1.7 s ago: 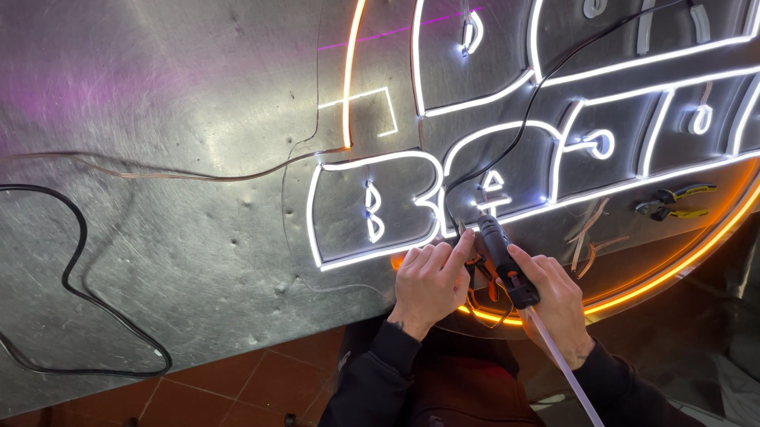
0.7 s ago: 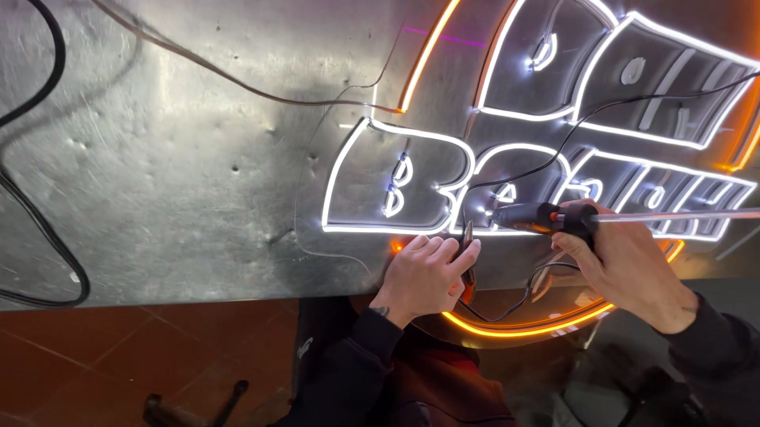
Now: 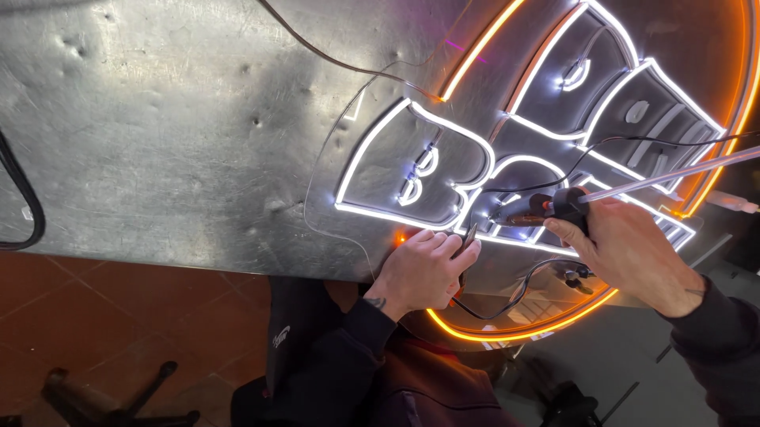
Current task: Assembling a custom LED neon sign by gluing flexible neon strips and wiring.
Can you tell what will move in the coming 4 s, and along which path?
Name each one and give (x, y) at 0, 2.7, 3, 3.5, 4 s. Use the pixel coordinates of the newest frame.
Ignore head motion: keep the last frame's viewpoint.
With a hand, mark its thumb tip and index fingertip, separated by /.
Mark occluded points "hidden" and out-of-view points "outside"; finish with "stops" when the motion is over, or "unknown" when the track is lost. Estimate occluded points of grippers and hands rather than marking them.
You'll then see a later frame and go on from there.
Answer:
right hand: (545, 225)/(572, 230) (563, 209)/(571, 217) (565, 214)/(570, 222) (570, 221)/(568, 231) (569, 228)/(570, 234)

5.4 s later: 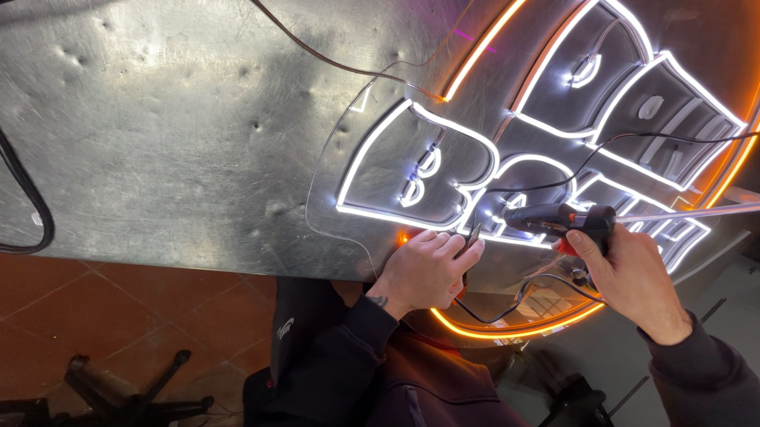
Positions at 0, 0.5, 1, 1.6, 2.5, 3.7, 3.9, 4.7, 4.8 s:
black hot glue gun: (565, 222) (563, 224) (565, 223) (563, 234) (589, 296) (524, 253) stops
left hand: (456, 274)/(477, 245) (454, 276)/(476, 245) (454, 275)/(475, 245) (452, 270)/(471, 246) (322, 258)/(306, 271) (444, 224)/(456, 185) stops
right hand: (574, 237)/(579, 241) (570, 239)/(575, 243) (574, 239)/(578, 245) (578, 247)/(565, 253) (619, 304)/(564, 298) (523, 261)/(517, 249) (522, 260)/(516, 245) stops

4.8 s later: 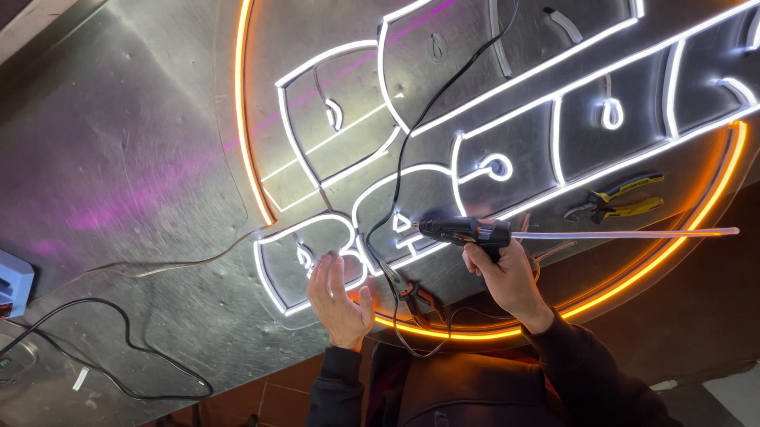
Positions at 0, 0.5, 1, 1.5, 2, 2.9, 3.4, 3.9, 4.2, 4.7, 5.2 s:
right hand: (469, 248)/(460, 233) (465, 246)/(456, 234) (465, 252)/(458, 246) (460, 256)/(455, 246) (461, 255)/(457, 244) (458, 249)/(455, 242) (456, 249)/(454, 243) (457, 250)/(454, 245) (456, 252)/(453, 246) (455, 251)/(453, 248) (456, 248)/(457, 257)

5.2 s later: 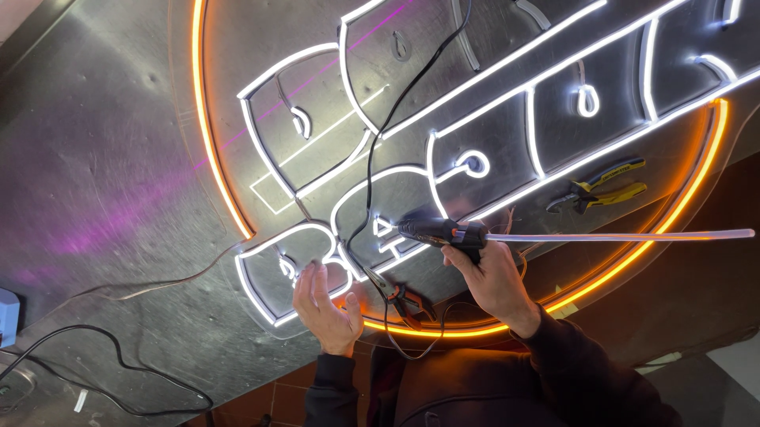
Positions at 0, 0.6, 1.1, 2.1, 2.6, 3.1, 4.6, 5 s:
black hot glue gun: (446, 234) (446, 234) (454, 233) (449, 235) (447, 234) (448, 234) (447, 242) (460, 226)
right hand: (445, 250)/(448, 258) (445, 250)/(450, 262) (451, 250)/(449, 255) (448, 251)/(446, 247) (445, 251)/(451, 246) (445, 250)/(452, 243) (445, 258)/(453, 249) (465, 240)/(454, 240)

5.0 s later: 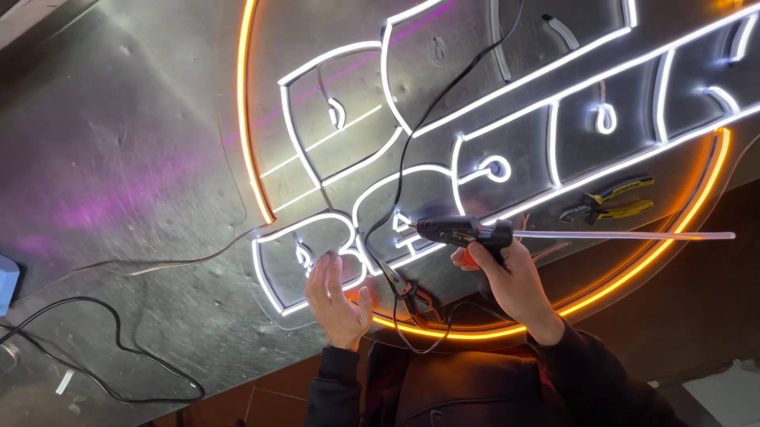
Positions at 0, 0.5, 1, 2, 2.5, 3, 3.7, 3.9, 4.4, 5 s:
black hot glue gun: (468, 234) (470, 241) (477, 235) (458, 207) (451, 193) (446, 186) (443, 182) (444, 181) (456, 176) (460, 179)
left hand: (364, 284)/(335, 259) (390, 265)/(362, 238) (238, 283)/(241, 274) (394, 232)/(383, 230) stops
right hand: (473, 246)/(460, 247) (489, 240)/(463, 256) (499, 239)/(472, 249) (464, 208)/(475, 228) (454, 195)/(480, 211) (449, 192)/(476, 202) (447, 187)/(471, 196) (447, 186)/(471, 193) (459, 182)/(480, 188) (470, 182)/(492, 193)

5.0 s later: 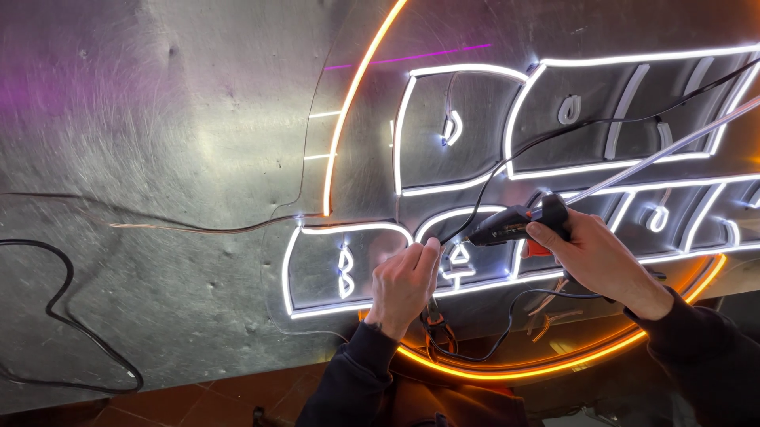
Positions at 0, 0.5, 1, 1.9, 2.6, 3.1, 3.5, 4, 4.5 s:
black hot glue gun: (520, 224) (518, 225) (516, 224) (525, 235) (515, 254) stops
right hand: (534, 231)/(544, 248) (529, 233)/(532, 241) (529, 233)/(532, 241) (535, 241)/(531, 256) (528, 262)/(511, 268) (528, 261)/(513, 267) (526, 260)/(511, 266) (524, 260)/(509, 264) (525, 263)/(515, 271)

